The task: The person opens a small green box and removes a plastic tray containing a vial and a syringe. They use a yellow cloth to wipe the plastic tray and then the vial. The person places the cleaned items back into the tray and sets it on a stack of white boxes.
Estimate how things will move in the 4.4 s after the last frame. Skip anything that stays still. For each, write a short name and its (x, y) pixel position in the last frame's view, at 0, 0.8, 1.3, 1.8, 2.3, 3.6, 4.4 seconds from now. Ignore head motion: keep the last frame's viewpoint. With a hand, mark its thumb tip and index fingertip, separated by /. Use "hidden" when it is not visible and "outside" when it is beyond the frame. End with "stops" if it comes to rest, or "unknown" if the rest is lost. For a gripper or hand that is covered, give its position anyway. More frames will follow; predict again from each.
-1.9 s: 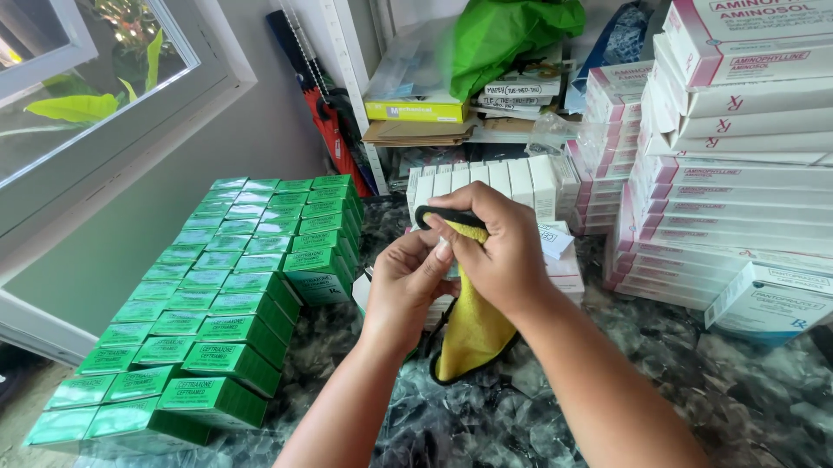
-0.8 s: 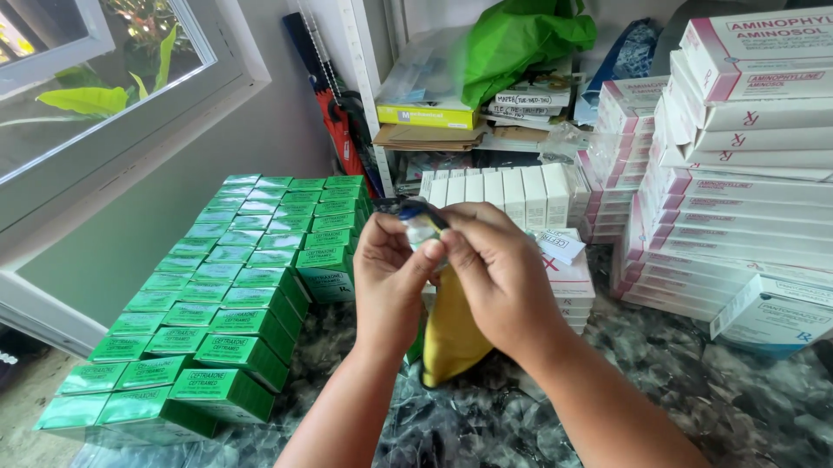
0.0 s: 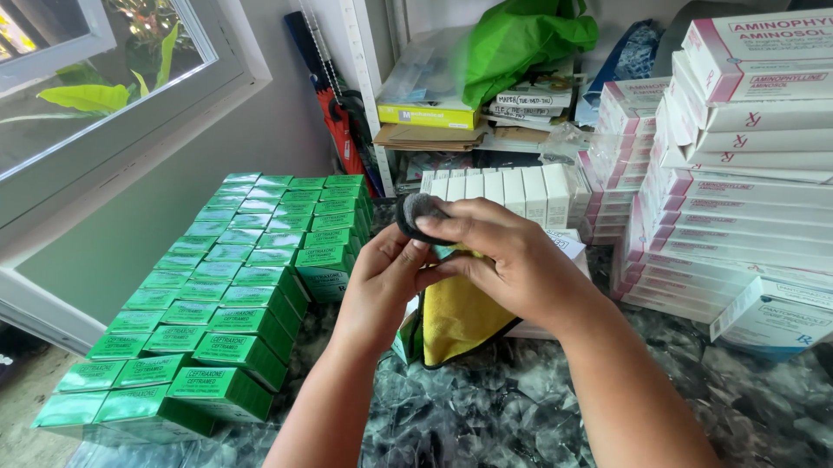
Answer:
yellow and gray cloth: (458, 306) (455, 307) (457, 312) (527, 298) (494, 323) (496, 318) (467, 342)
glass vial with blue cap: (437, 254) (427, 233) (420, 220) (468, 248) (469, 262) (456, 255) (426, 233)
left hand: (421, 234)/(441, 224) (410, 229)/(432, 215) (411, 225)/(430, 205) (467, 256)/(465, 245) (469, 255)/(466, 253) (444, 240)/(448, 238) (410, 231)/(422, 224)
right hand: (445, 271)/(420, 225) (438, 255)/(409, 203) (439, 261)/(430, 254) (509, 206)/(497, 198) (468, 235)/(464, 221) (485, 241)/(463, 219) (469, 294)/(440, 227)

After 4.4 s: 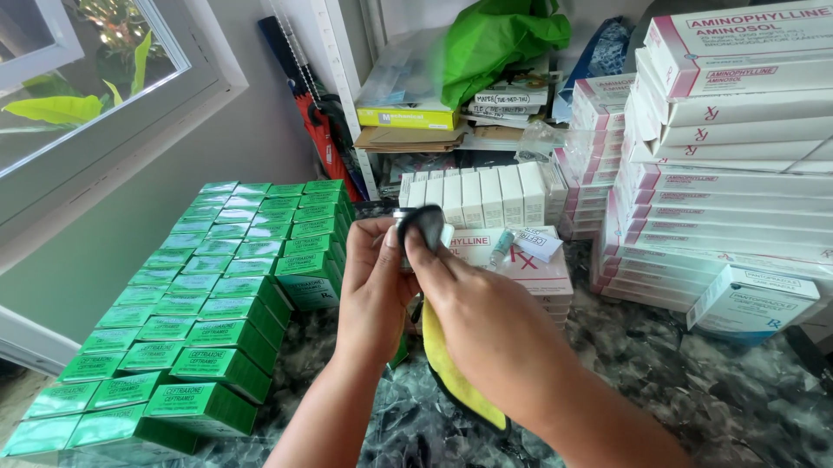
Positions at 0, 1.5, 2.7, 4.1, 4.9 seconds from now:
yellow and gray cloth: (445, 344) (442, 332) (542, 308) (458, 276) (453, 308)
glass vial with blue cap: (404, 237) (406, 232) (409, 238) (409, 241) (417, 272)
left hand: (387, 235)/(400, 228) (400, 233)/(415, 217) (387, 230)/(410, 208) (424, 255)/(418, 224) (428, 278)/(419, 252)
right hand: (446, 297)/(415, 230) (437, 263)/(418, 250) (547, 228)/(539, 210) (482, 192)/(479, 179) (446, 218)/(444, 212)

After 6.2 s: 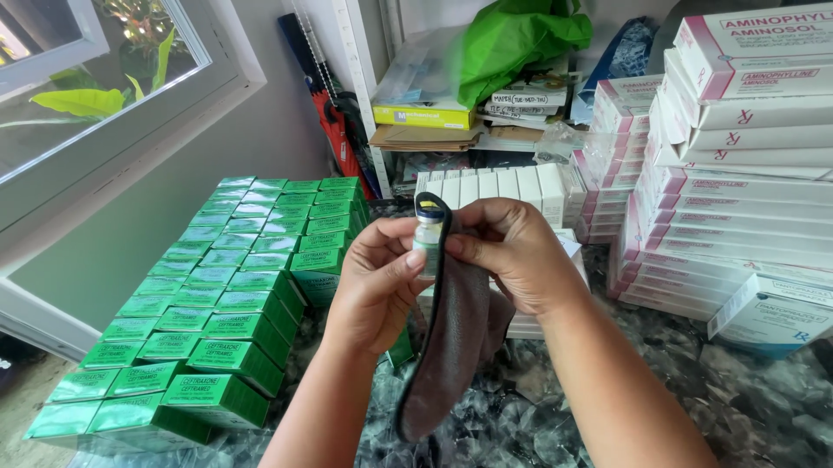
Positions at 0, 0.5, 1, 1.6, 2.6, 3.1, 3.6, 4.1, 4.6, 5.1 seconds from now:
glass vial with blue cap: (428, 238) (416, 221) (448, 225) (444, 241) (431, 233) (409, 219) (402, 212) (412, 226) (416, 228) (427, 235)
left hand: (417, 251)/(415, 226) (410, 235)/(412, 205) (432, 262)/(434, 217) (441, 265)/(437, 224) (420, 248)/(416, 212) (409, 237)/(393, 186) (403, 236)/(388, 186) (416, 249)/(391, 195) (416, 245)/(400, 193) (433, 274)/(422, 217)
right hand: (453, 244)/(452, 224) (450, 226)/(443, 205) (449, 241)/(451, 224) (472, 238)/(465, 220) (463, 234)/(454, 216) (431, 266)/(425, 205) (425, 259)/(406, 214) (428, 265)/(434, 215) (458, 260)/(468, 252) (448, 238)/(451, 225)

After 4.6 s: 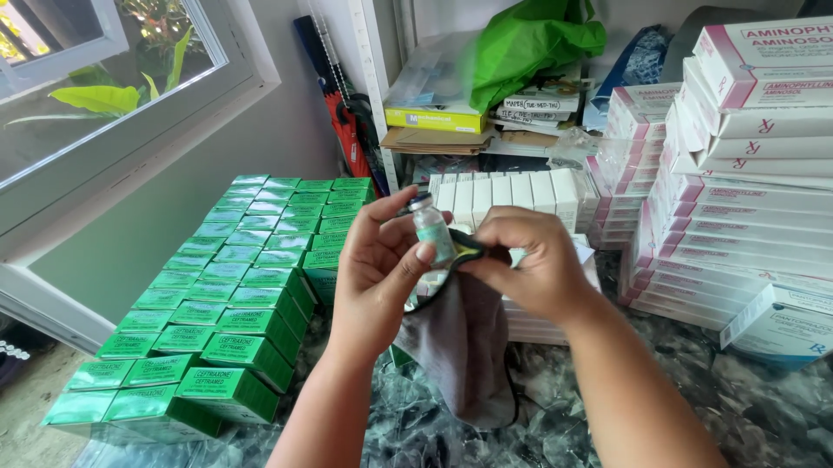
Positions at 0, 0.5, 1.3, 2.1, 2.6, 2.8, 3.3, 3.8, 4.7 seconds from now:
yellow and gray cloth: (463, 331) (476, 318) (478, 319) (497, 317) (487, 304) (481, 316) (433, 322) (437, 324) (449, 322)
glass vial with blue cap: (431, 227) (441, 235) (457, 247) (465, 266) (448, 246) (442, 237) (405, 226) (409, 230) (409, 216)
left hand: (430, 245)/(415, 192) (446, 274)/(436, 217) (453, 272)/(426, 214) (465, 285)/(451, 223) (455, 272)/(444, 222) (447, 261)/(428, 206) (408, 247)/(390, 192) (389, 223)/(396, 199) (386, 218)/(407, 202)
right hand: (471, 261)/(482, 253) (463, 239)/(465, 225) (477, 221)/(481, 235) (495, 231)/(498, 211) (479, 210)/(480, 204) (466, 221)/(461, 216) (420, 272)/(416, 205) (437, 262)/(421, 232) (440, 263)/(411, 243)

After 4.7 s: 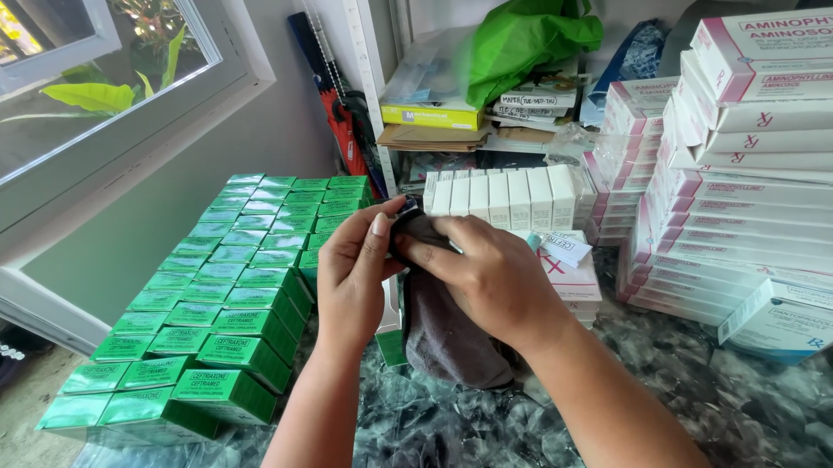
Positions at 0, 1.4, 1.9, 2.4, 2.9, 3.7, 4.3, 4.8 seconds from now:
yellow and gray cloth: (445, 322) (454, 326) (552, 368) (545, 331) (514, 333) (510, 345) (510, 350) (536, 353)
glass vial with blue cap: (405, 216) (419, 230) (429, 234) (441, 243) (450, 242) (464, 243) stops
left hand: (381, 218)/(402, 202) (412, 232)/(407, 213) (420, 224)/(426, 198) (442, 241)/(433, 210) (435, 239)/(441, 227) (454, 289)/(450, 283) (460, 294)/(453, 291) (460, 298)/(458, 271)
right hand: (436, 263)/(406, 243) (454, 285)/(436, 285) (612, 300)/(593, 312) (463, 263)/(471, 231) (454, 254)/(453, 225) (469, 256)/(479, 242) (484, 257)/(477, 249) (544, 288)/(526, 273)

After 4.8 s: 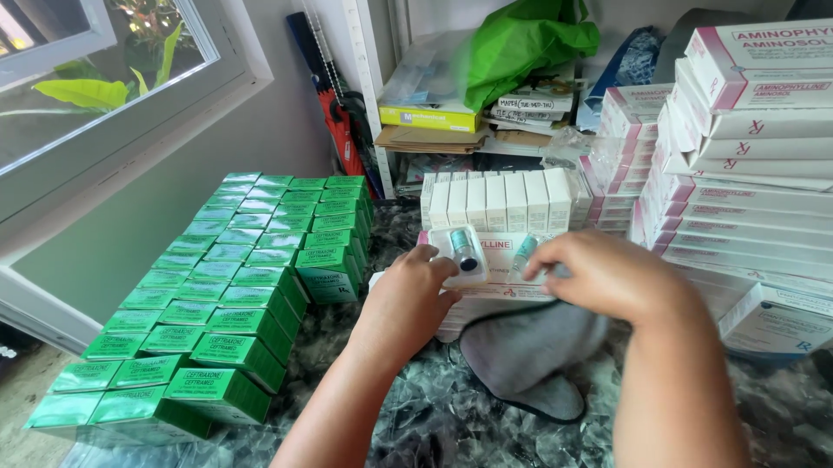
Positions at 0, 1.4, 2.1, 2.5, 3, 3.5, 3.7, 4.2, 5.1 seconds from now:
yellow and gray cloth: (531, 354) (516, 332) (481, 316) (486, 268) (490, 301) (489, 278) (503, 299) (486, 286) (487, 309)
glass ampoule with teal label: (523, 254) (469, 239) (439, 236) (451, 232) (465, 279) (467, 264) (469, 258) (464, 234) hidden
left hand: (457, 298)/(456, 271) (466, 259)/(474, 236) (440, 246)/(450, 225) (448, 248)/(459, 222) (454, 279)/(482, 274) (466, 283)/(467, 246) (470, 271)/(470, 241) (466, 266)/(433, 223) (465, 276)/(448, 202)
right hand: (540, 289)/(523, 274) (486, 235)/(485, 201) (500, 264)/(506, 262) (502, 206)/(483, 198) (493, 252)/(511, 238) (484, 231)/(512, 228) (500, 202)/(515, 191) (474, 245)/(484, 219) (458, 245)/(471, 234)

